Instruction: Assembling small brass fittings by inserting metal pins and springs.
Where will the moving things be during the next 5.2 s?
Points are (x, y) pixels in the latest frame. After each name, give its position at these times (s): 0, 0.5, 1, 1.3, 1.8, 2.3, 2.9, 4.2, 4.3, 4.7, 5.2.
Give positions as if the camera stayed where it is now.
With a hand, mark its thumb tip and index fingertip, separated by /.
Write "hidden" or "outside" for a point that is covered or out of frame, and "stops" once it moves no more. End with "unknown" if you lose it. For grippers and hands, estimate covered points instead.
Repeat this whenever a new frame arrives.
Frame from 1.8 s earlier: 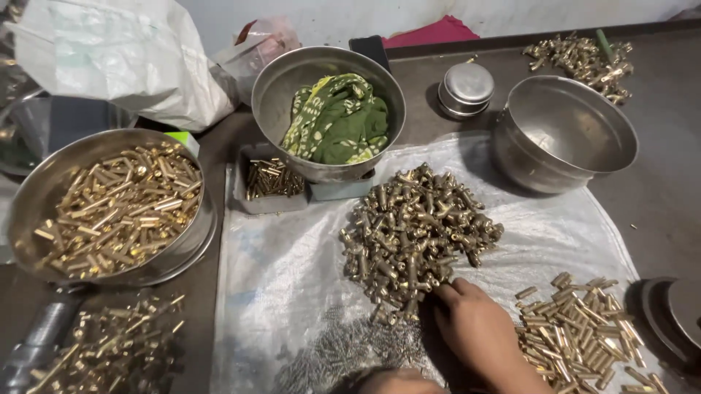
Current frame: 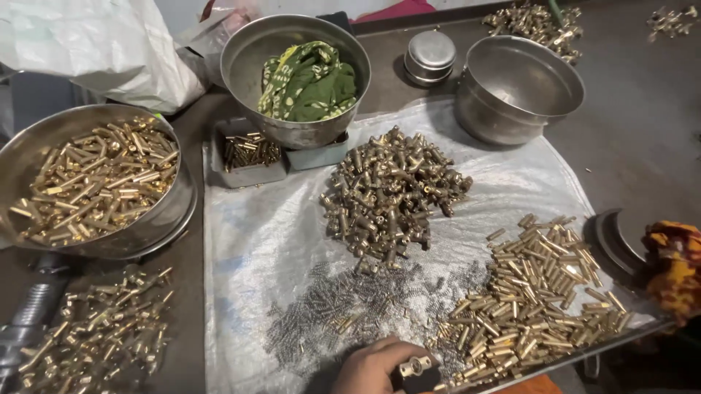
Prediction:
brass fitting body: (415, 366) outside (368, 257) (403, 289) (411, 330) (403, 338) (387, 349) (381, 353) (383, 344) (388, 344) (386, 321)
brass pin: hidden hidden hidden hidden (426, 320) (408, 330) hidden hidden hidden hidden hidden
left hand: (426, 384)/(426, 355) outside/(420, 388) (375, 282)/(390, 252) (404, 308)/(415, 280) (413, 354)/(422, 330) (411, 360)/(416, 357) (381, 324)/(395, 341) (383, 316)/(391, 343) (386, 312)/(394, 343) (380, 321)/(396, 331) (386, 346)/(402, 310)

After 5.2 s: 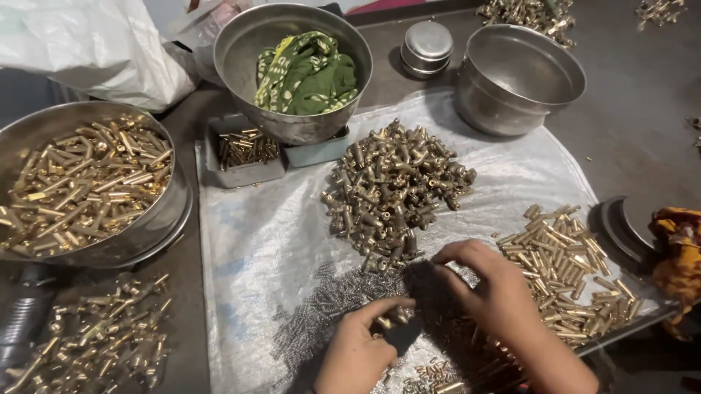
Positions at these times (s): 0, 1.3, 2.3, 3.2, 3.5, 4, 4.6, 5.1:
brass fitting body: (394, 317) (405, 348) (393, 326) (415, 345) (399, 350) (381, 341) (386, 349) (398, 374)
left hand: (395, 344)/(409, 305) (391, 369)/(395, 345) (408, 345)/(412, 333) (424, 373)/(428, 356) (406, 328)/(418, 348) (386, 314)/(403, 338) (384, 326)/(399, 334) (405, 334)/(417, 348)
right hand: (442, 284)/(438, 262) (428, 365)/(428, 342) (493, 244)/(493, 233) (426, 333)/(425, 324) (454, 311)/(451, 297) (449, 331)/(453, 315) (413, 343)/(409, 328) (429, 315)/(432, 305)

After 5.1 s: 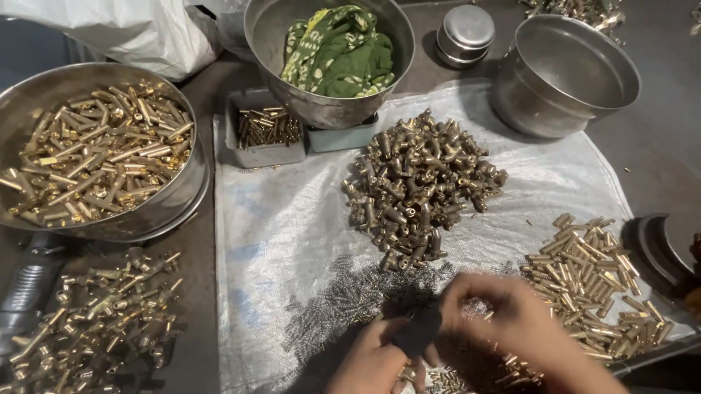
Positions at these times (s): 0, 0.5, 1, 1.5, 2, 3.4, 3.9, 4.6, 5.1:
brass fitting body: (407, 370) (392, 348) (401, 303) (408, 316) (413, 321) hidden (391, 309) (392, 310) (385, 311)
pile of brass pins: (586, 290) (586, 290) (586, 290) (586, 290) (586, 290) (586, 290) (586, 290) (584, 307) (610, 306)
left hand: (418, 331)/(430, 346) (400, 307)/(419, 299) (413, 326)/(419, 313) (414, 343)/(427, 315) (413, 344)/(422, 319) (394, 320)/(411, 316) (396, 331)/(408, 309) (409, 324)/(415, 304) (396, 327)/(405, 305)
right hand: (445, 314)/(449, 304) (457, 303)/(446, 271) (451, 307)/(451, 288) (448, 315)/(442, 299) (451, 316)/(448, 299) (468, 320)/(472, 298) (446, 320)/(474, 273) (561, 278)/(658, 244) (477, 305)/(553, 252)

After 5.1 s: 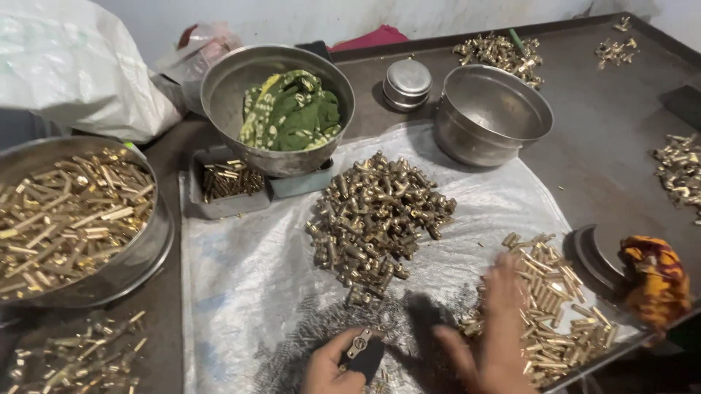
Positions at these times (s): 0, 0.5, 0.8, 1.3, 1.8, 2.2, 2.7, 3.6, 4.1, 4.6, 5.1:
brass fitting body: (359, 344) (365, 351) (367, 342) (371, 345) (370, 350) (371, 352) (372, 362) (381, 371) (372, 375) (357, 336) (389, 360)
brass pin: hidden hidden hidden hidden hidden hidden (392, 324) (388, 363) hidden hidden hidden
left hand: (370, 359)/(378, 335) (372, 370)/(382, 340) (370, 368)/(383, 337) (371, 375)/(385, 342) (375, 376)/(388, 344) (370, 373)/(383, 341) (381, 380)/(383, 352) (388, 390)/(398, 372) (373, 359)/(390, 352) (362, 361)/(372, 333) (381, 388)/(398, 357)
right hand: (438, 325)/(493, 267) (363, 382)/(374, 320) (450, 304)/(445, 276) (493, 246)/(462, 255) (547, 241)/(551, 206) (509, 242)/(507, 230) (402, 330)/(392, 311) (402, 373)/(400, 359) (397, 353)/(393, 332) outside/(426, 393) (418, 367)/(415, 356)

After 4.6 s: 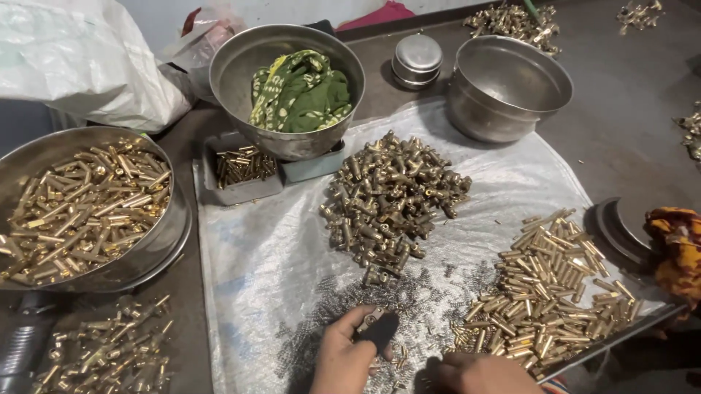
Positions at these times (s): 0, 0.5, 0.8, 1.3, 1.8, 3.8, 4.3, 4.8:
brass fitting body: (370, 320) (403, 343) (406, 361) hidden hidden hidden hidden hidden
left hand: (376, 344)/(386, 316) (396, 370)/(412, 339) (412, 374)/(416, 352) (406, 367)/(413, 359) (388, 343)/(403, 338) unknown
right hand: (446, 388)/(441, 375) (433, 348)/(429, 337) (426, 340)/(415, 332) (423, 371)/(413, 352) (440, 347)/(428, 329) (416, 368)/(416, 366) (466, 353)/(471, 350) unknown

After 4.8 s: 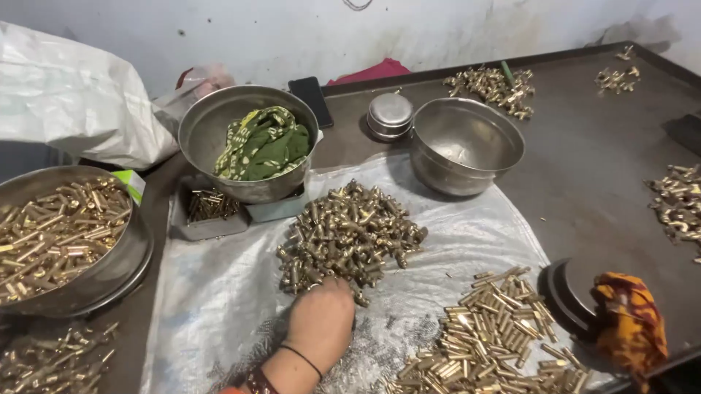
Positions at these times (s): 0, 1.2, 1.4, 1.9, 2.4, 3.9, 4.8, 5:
brass fitting body: hidden (378, 389) (385, 391) outside (371, 387) hidden (348, 393) (348, 392)
left hand: (333, 307)/(336, 299) outside/(388, 379) outside/(392, 386) outside/(384, 379) outside/(385, 387) outside (359, 357)/outside (357, 359)/(362, 393)

